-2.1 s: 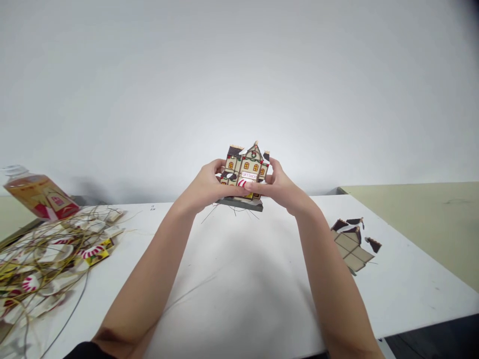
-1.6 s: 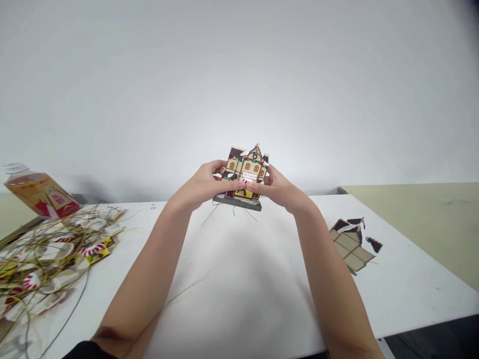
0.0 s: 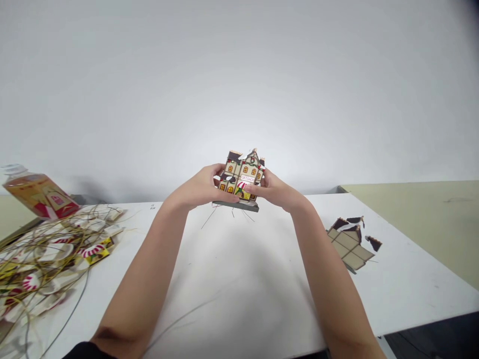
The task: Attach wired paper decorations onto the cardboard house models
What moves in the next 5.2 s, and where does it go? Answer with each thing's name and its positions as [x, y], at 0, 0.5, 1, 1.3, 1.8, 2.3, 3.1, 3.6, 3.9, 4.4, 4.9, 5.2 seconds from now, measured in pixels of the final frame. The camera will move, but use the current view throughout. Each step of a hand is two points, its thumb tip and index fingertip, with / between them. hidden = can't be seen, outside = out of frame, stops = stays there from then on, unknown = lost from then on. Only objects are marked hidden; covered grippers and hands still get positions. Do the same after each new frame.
cardboard house model with striped awning: [240, 181] [234, 168] [231, 158] [232, 158] [233, 154] [230, 153] [232, 155] [231, 155] [229, 155] [232, 157] stops
left hand: [239, 199]/[240, 174] [241, 180]/[226, 163] [239, 173]/[218, 155] [240, 173]/[219, 155] [240, 173]/[218, 154] [240, 170]/[216, 152] [240, 172]/[219, 155] [239, 171]/[220, 155] [238, 170]/[220, 154] [238, 171]/[222, 156] stops
right hand: [244, 185]/[242, 171] [245, 175]/[256, 165] [243, 179]/[245, 182] [245, 179]/[244, 183] [248, 177]/[247, 180] [248, 174]/[246, 177] [253, 179]/[247, 181] [253, 175]/[247, 180] [253, 175]/[248, 182] [255, 176]/[250, 181] [254, 175]/[253, 181] [256, 173]/[254, 180]

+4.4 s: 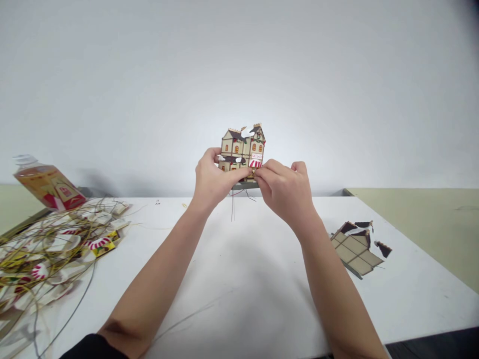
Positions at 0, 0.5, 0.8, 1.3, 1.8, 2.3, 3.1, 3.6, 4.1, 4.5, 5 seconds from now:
cardboard house model with striped awning: [241, 155] [241, 154] [242, 155] [243, 155] [242, 156] [244, 157] [244, 157] [244, 156] [241, 155] [222, 145] hidden
left hand: [247, 169]/[230, 154] [247, 169]/[230, 153] [247, 170]/[231, 154] [249, 169]/[232, 154] [248, 169]/[231, 155] [248, 170]/[232, 155] [250, 170]/[233, 156] [250, 169]/[233, 156] [249, 167]/[232, 154] [230, 160]/[210, 145] unknown
right hand: [265, 174]/[258, 180] [264, 173]/[262, 180] [266, 172]/[263, 179] [267, 171]/[265, 176] [270, 176]/[266, 180] [261, 179]/[257, 180] [264, 174]/[261, 180] [268, 172]/[262, 179] [277, 166]/[273, 170] [313, 155]/[302, 156] [272, 180]/[273, 159]

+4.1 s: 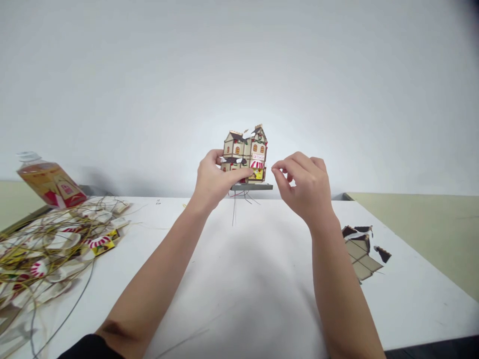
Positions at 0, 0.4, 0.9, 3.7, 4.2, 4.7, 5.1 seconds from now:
cardboard house model with striped awning: [244, 158] [225, 147] hidden outside outside outside hidden
wired yellow paper shop window decoration: hidden hidden hidden hidden [70, 240] [154, 210] [237, 180]
left hand: [252, 169]/[235, 156] [233, 162]/[213, 147] unknown
right hand: [280, 169]/[275, 173] [315, 160]/[304, 160] [273, 183]/[275, 162] unknown

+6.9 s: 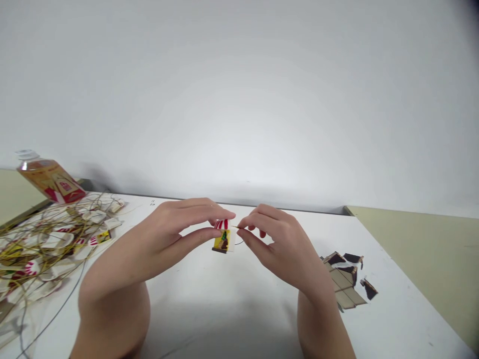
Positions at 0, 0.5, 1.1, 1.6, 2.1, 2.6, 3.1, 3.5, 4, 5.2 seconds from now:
wired yellow paper shop window decoration: [223, 236] [220, 233] [208, 236] [224, 250] [223, 249] [214, 238] [213, 237] [213, 237] [213, 237] [222, 254]
left hand: [221, 231]/[235, 227] [216, 225]/[230, 215] [205, 229]/[221, 221] [232, 237]/[241, 231] [231, 229]/[236, 233] [216, 220]/[225, 222] [215, 220]/[223, 221] [216, 219]/[225, 220] [216, 219]/[225, 219] [228, 222]/[235, 226]
right hand: [245, 231]/[239, 234] [247, 234]/[245, 239] [256, 227]/[255, 235] [250, 229]/[249, 237] [246, 232]/[247, 233] [251, 234]/[250, 223] [252, 237]/[250, 230] [251, 238]/[251, 232] [259, 226]/[257, 233] [247, 227]/[242, 230]

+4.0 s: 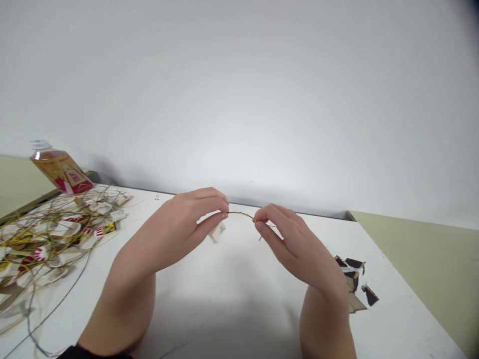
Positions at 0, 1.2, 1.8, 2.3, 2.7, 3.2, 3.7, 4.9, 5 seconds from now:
wired yellow paper shop window decoration: [217, 232] [225, 250] [211, 243] [210, 242] [211, 242] [253, 254] [206, 258] [256, 258] [258, 260]
left hand: [220, 215]/[229, 216] [232, 219]/[238, 223] [220, 204]/[227, 205] [217, 202]/[219, 205] [217, 204]/[219, 205] [235, 223]/[242, 216] [236, 213]/[241, 217] [239, 221]/[245, 213] [242, 222]/[249, 214]
right hand: [262, 224]/[261, 231] [251, 225]/[246, 228] [262, 219]/[252, 207] [265, 217]/[255, 203] [265, 214]/[256, 207] [263, 212]/[255, 213] [256, 220]/[260, 193] [280, 206]/[268, 206] [278, 207]/[264, 207]

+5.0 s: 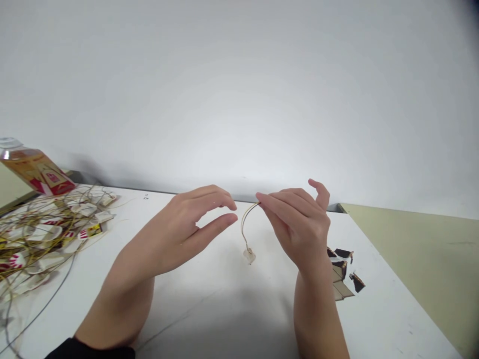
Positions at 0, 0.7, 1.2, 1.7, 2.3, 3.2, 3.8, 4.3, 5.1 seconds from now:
cardboard house model with snowy roof: [343, 273] [343, 273] [343, 273] [343, 273] [343, 273] [343, 273] [321, 254] hidden [234, 192]
wired yellow paper shop window decoration: [249, 255] [217, 274] [219, 271] [217, 275] [216, 274] [175, 280] [182, 292] [166, 270] [190, 266]
left hand: [232, 218]/[239, 210] [232, 211]/[238, 215] [232, 213]/[239, 215] [241, 220]/[244, 211] [232, 210]/[240, 208] [205, 204]/[211, 204] [196, 202]/[204, 204] [197, 210]/[207, 212] [224, 225]/[230, 232]
right hand: [268, 202]/[255, 202] [262, 204]/[258, 195] [260, 205]/[257, 208] [257, 206]/[256, 213] [246, 210]/[246, 214] [338, 268]/[356, 244] [315, 237]/[329, 211] [265, 205]/[283, 171] [259, 180]/[280, 167]

